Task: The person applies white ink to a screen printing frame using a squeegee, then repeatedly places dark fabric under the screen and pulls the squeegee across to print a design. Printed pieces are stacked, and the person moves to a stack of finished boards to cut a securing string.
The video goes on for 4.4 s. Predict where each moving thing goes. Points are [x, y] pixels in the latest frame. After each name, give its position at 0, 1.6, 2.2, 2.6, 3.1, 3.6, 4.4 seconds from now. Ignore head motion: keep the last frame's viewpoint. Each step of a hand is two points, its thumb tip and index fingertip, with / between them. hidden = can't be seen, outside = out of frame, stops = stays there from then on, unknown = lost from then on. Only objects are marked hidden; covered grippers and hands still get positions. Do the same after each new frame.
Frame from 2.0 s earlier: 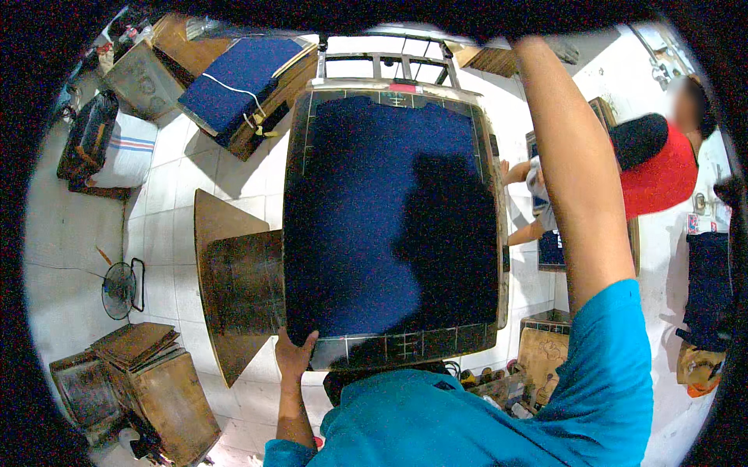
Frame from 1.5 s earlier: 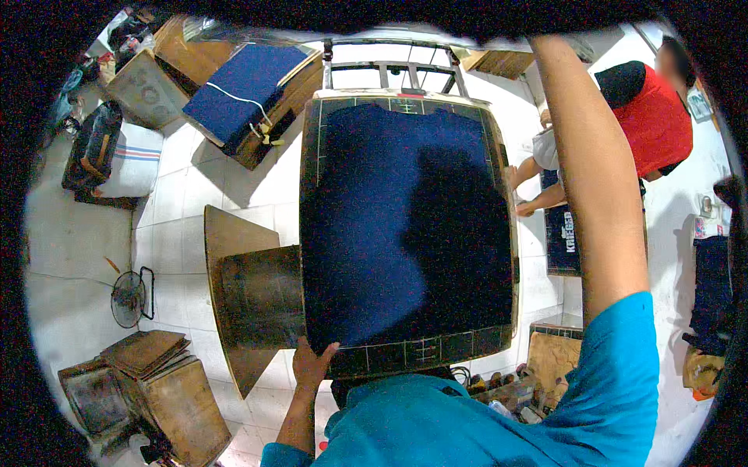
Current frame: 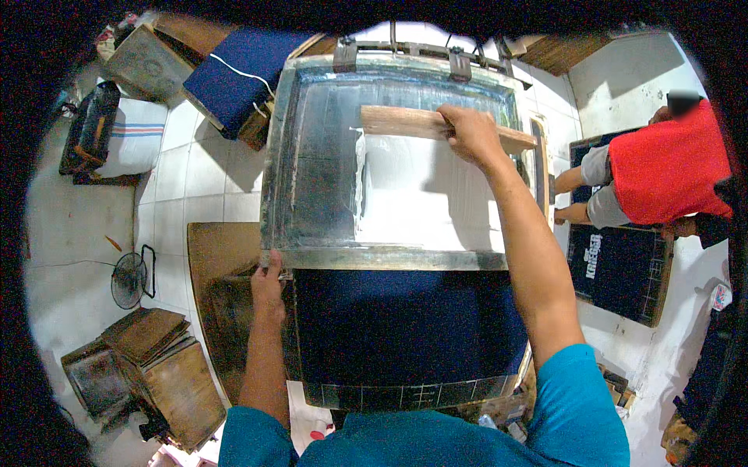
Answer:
screen printing frame: [395, 163] [408, 169] [398, 163] [401, 162] [408, 97] [530, 8] outside
wooden squeegee: [444, 126] [447, 204] [445, 164] [451, 176] [548, 90] [556, 22] outside
left hand: [275, 251]/[280, 256] [263, 250]/[277, 253] [257, 253]/[270, 253] [252, 250]/[267, 244] [140, 208]/[163, 169] [221, 345]/[229, 351] [166, 397]/[171, 399]
right hand: [452, 133]/[444, 126] [446, 208]/[440, 195] [457, 170]/[450, 156] [456, 175]/[448, 174] [543, 101]/[600, 86] unknown

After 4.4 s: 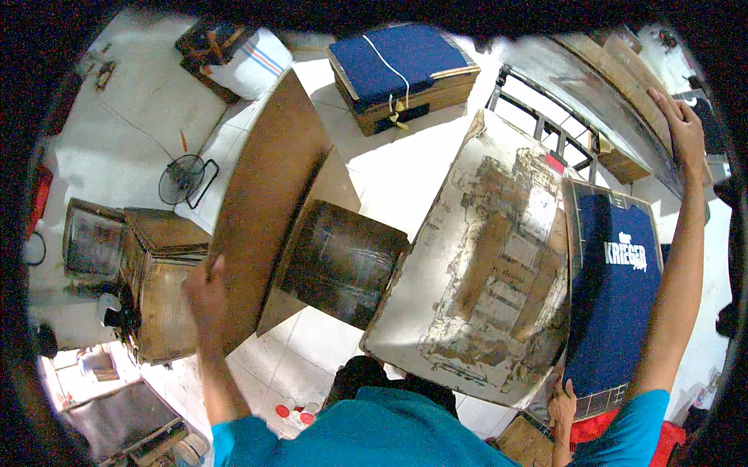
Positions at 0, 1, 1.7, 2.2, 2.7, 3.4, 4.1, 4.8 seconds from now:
screen printing frame: [596, 99] [603, 106] [588, 111] [586, 106] [604, 102] [531, 171] [507, 188] [507, 188]
wooden squeegee: [649, 93] [658, 110] hidden hidden hidden [553, 228] [544, 208] [546, 200]
board with navy fabric: [263, 210] [330, 250] [489, 281] [497, 278] [499, 271] [514, 265] stops
left hand: [220, 260]/[216, 270] [255, 356]/[264, 368] [369, 311]/[348, 307] [384, 335]/[361, 302] [394, 330]/[368, 301] [416, 177]/[411, 186] [406, 203]/[395, 215] [408, 199]/[395, 215]
right hand: [660, 93]/[669, 103] [648, 96]/[660, 106] [647, 98]/[665, 117] [650, 87]/[666, 107] [652, 78]/[671, 108] [548, 237]/[556, 221] [549, 215]/[544, 204] [546, 205]/[544, 197]

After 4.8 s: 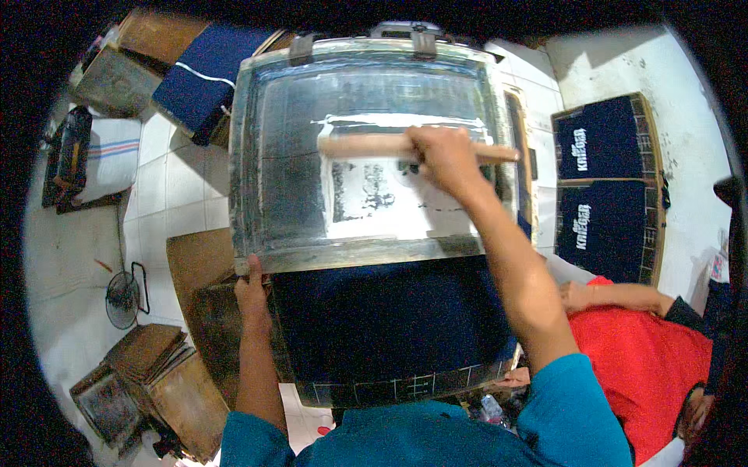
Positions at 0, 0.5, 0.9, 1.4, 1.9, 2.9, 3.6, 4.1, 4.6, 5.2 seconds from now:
screen printing frame: [368, 152] [377, 154] [368, 155] [367, 149] [366, 154] outside outside outside outside [528, 37]
wooden squeegee: [418, 148] [422, 232] [423, 198] [413, 99] [426, 242] hidden hidden hidden hidden hidden
board with navy fabric: hidden hidden hidden hidden hidden [216, 308] [164, 366] [246, 315] [244, 313] [353, 272]
left hand: [254, 254]/[261, 269] [249, 254]/[263, 254] [244, 259]/[253, 260] [236, 263]/[248, 260] [222, 264]/[238, 254] [214, 360]/[220, 359] [178, 420]/[175, 413] [354, 416]/[337, 404] [271, 430]/[280, 429] [273, 388]/[270, 389]
right hand: [423, 154]/[414, 145] [422, 235]/[414, 225] [432, 202]/[428, 187] [417, 104]/[406, 92] [438, 249]/[426, 227] unknown

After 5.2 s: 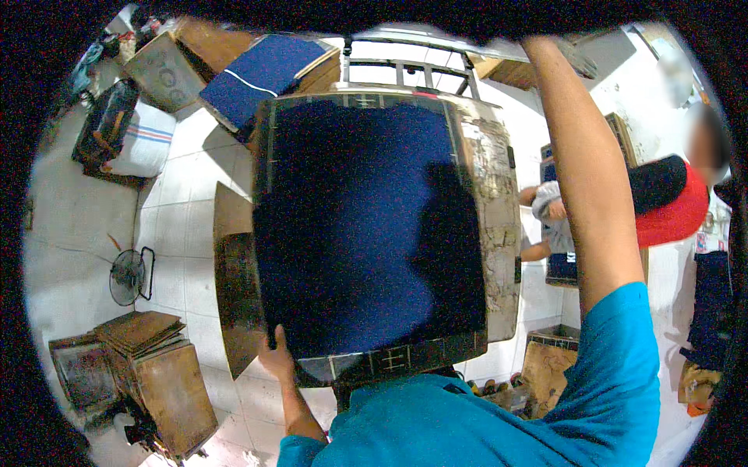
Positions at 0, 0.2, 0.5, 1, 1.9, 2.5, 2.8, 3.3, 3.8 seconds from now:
screen printing frame: [467, 41] [410, 33] [394, 31] [390, 16] [388, 116] [388, 143] [390, 140] [387, 144] [394, 144]
wooden squeegee: hidden hidden hidden hidden [437, 152] [426, 117] [430, 175] [425, 125] [430, 183]
board with navy fabric: [368, 233] [404, 234] [413, 225] [413, 221] [412, 211] stops
left hand: [279, 328]/[274, 336] [314, 315]/[299, 318] [327, 321]/[296, 303] [336, 318]/[302, 298] [272, 175]/[281, 177] [290, 201]/[292, 213] [290, 198]/[295, 211] [290, 201]/[291, 214] [288, 197]/[297, 207]
right hand: outside outside outside outside [436, 161]/[434, 145] [426, 120]/[422, 117] [432, 172]/[424, 164] [426, 127]/[421, 123] [430, 181]/[421, 174]

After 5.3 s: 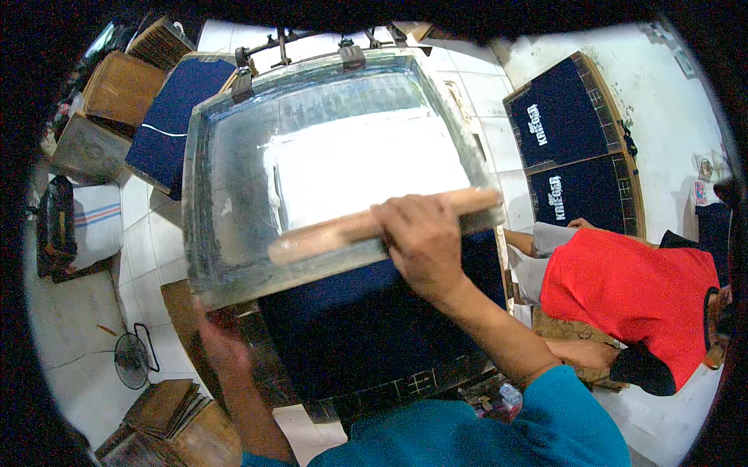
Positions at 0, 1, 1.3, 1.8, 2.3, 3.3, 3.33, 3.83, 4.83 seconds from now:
screen printing frame: [339, 169] [329, 7] [272, 37] [327, 42] [323, 53] [175, 97] [169, 97] [239, 24] [318, 178]
wooden squeegee: [386, 222] hidden hidden hidden hidden hidden hidden hidden [343, 128]
board with navy fabric: [187, 327] [188, 353] [228, 360] [291, 304] [294, 310] [370, 282] [370, 281] [368, 269] [364, 294]
left hand: [193, 298]/[206, 282] [192, 393]/[193, 394] [255, 456]/[245, 447] [359, 416]/[335, 399] [265, 425]/[269, 430] [318, 405]/[281, 396] [319, 405]/[281, 396] [326, 401]/[289, 392] [233, 294]/[242, 304]

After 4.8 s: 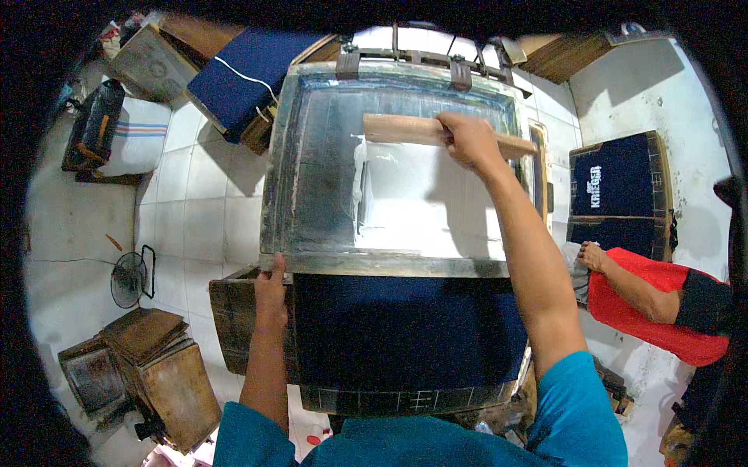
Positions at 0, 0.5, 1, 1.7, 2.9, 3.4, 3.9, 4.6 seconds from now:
screen printing frame: [400, 169] [399, 167] [399, 172] [404, 172] [412, 169] [500, 33] outside [410, 141]
wooden squeegee: [448, 133] [449, 230] [449, 180] [452, 222] [454, 251] [645, 111] [615, 127] [547, 163]
left hand: [277, 254]/[279, 266] [280, 251]/[284, 266] [278, 253]/[280, 263] [263, 253]/[272, 253] [258, 251]/[272, 248] [111, 123]/[144, 86] [267, 236]/[274, 252] [224, 215]/[267, 199]
right hand: [448, 137]/[442, 129] [449, 238]/[440, 226] [452, 183]/[443, 176] [450, 227]/[447, 214] [455, 263]/[445, 245] outside/[596, 18] unknown

